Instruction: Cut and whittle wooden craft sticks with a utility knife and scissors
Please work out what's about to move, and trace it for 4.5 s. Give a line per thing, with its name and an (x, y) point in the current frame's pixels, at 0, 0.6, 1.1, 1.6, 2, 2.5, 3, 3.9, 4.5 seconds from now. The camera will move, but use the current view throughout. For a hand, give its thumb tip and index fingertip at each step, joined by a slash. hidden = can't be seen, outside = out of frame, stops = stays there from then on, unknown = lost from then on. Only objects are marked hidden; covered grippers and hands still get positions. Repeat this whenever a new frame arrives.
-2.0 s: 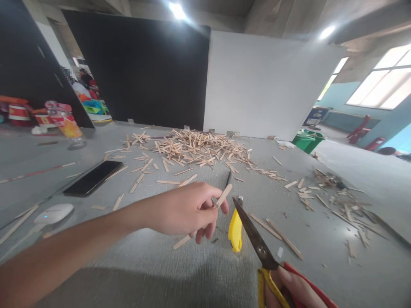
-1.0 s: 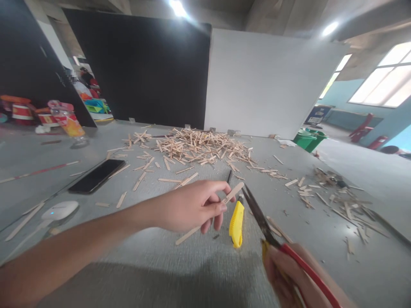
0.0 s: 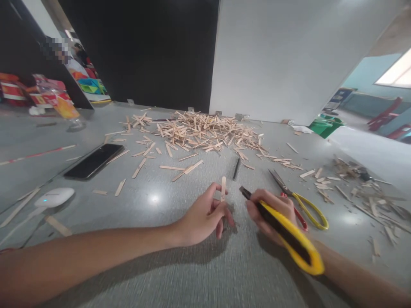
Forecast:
yellow utility knife: (284, 231) (279, 227) (273, 226) (277, 222) (276, 230) (272, 232) (276, 226) (281, 228) (272, 224)
left hand: (233, 200)/(229, 200) (240, 206)/(236, 205) (235, 210)/(231, 209) (235, 211)/(230, 209) (235, 208)/(230, 207) (232, 210)/(229, 208) (232, 213)/(230, 208) (236, 206)/(230, 205) (231, 208)/(232, 207)
right hand: (250, 202)/(250, 206) (249, 212)/(244, 207) (246, 209)/(240, 208) (242, 206)/(238, 208) (245, 208)/(241, 208) (242, 210)/(237, 208) (241, 204)/(237, 206) (244, 203)/(241, 207) (243, 207)/(235, 203)

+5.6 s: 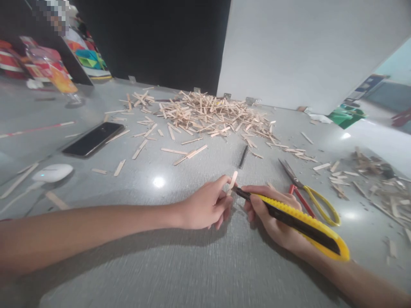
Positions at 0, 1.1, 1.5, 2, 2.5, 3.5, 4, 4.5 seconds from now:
yellow utility knife: (294, 222) (287, 231) (288, 227) (286, 213) (284, 221) (288, 216) (297, 195) (290, 206)
wooden craft stick: (232, 185) (230, 185) (230, 184) (229, 183) (229, 177) (231, 174) (234, 180) (241, 193)
left hand: (236, 197)/(234, 196) (233, 199)/(231, 199) (236, 199)/(232, 200) (236, 198)/(232, 199) (240, 185)/(231, 187) (241, 184)/(234, 189) (242, 185)/(234, 188) (236, 196)/(243, 196)
right hand: (250, 198)/(242, 194) (248, 199)/(238, 196) (246, 197)/(238, 195) (246, 191)/(236, 190) (245, 197)/(241, 190) (250, 191)/(247, 189) (269, 175)/(255, 181) (250, 180)/(252, 178)

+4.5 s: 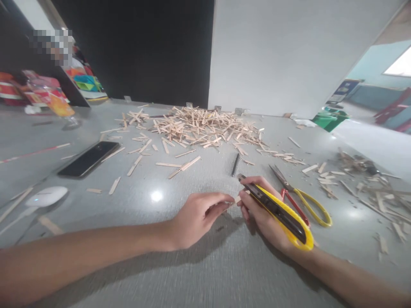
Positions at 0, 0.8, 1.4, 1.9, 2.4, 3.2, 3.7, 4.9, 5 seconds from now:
yellow utility knife: (277, 211) (275, 221) (271, 227) (264, 233) (267, 232) (270, 230) (243, 247) (283, 230) (283, 230)
wooden craft stick: (232, 202) (230, 199) (228, 200) (229, 199) (227, 198) (224, 194) stops
left hand: (229, 205)/(235, 205) (223, 201)/(224, 203) (222, 199)/(224, 202) (219, 198)/(225, 201) (220, 198)/(228, 200) (213, 199)/(220, 201) (232, 199)/(232, 209) (232, 204)/(230, 202) (231, 204)/(229, 203)
right hand: (239, 189)/(242, 187) (242, 194)/(246, 192) (235, 203)/(241, 198) (234, 204)/(240, 203) (235, 200)/(245, 200) (238, 197)/(247, 199) (237, 219)/(226, 211) (243, 205)/(237, 200) (242, 206)/(236, 202)

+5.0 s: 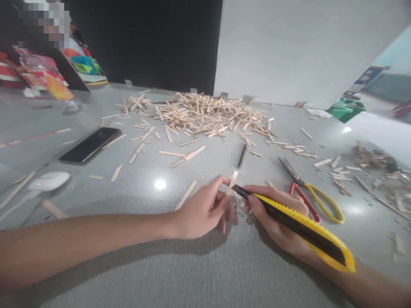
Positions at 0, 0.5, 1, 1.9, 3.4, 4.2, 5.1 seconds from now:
yellow utility knife: (295, 227) (293, 232) (291, 222) (284, 224) (291, 222) (293, 229) (292, 230)
wooden craft stick: (231, 185) (230, 186) (228, 184) (240, 191) (239, 199) (229, 183) (229, 182)
left hand: (238, 196)/(234, 195) (228, 208)/(232, 201) (232, 199)/(232, 197) (238, 198)/(240, 206) (238, 205)/(237, 212) (234, 196)/(232, 196) (235, 193)/(235, 195)
right hand: (249, 199)/(243, 194) (248, 199)/(240, 196) (244, 196)/(238, 195) (250, 189)/(248, 180) (251, 187)/(255, 179) (247, 201)/(247, 194) (245, 201)/(243, 197)

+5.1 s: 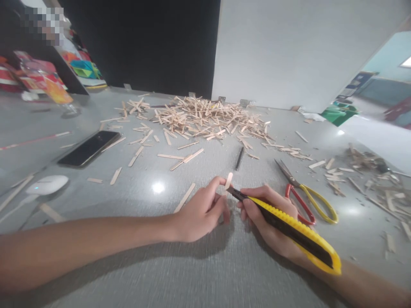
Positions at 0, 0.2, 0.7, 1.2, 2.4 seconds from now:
yellow utility knife: (287, 229) (285, 231) (285, 236) (285, 229) (283, 217)
wooden craft stick: (227, 184) (227, 184) (228, 185) (227, 185) (239, 200)
left hand: (233, 195)/(233, 196) (233, 196)/(232, 198) (229, 203)/(231, 201) (230, 202)/(229, 200) (239, 198)/(236, 205)
right hand: (243, 203)/(240, 198) (244, 202)/(240, 200) (241, 203)/(237, 202) (240, 199)/(239, 206) (247, 185)/(244, 182)

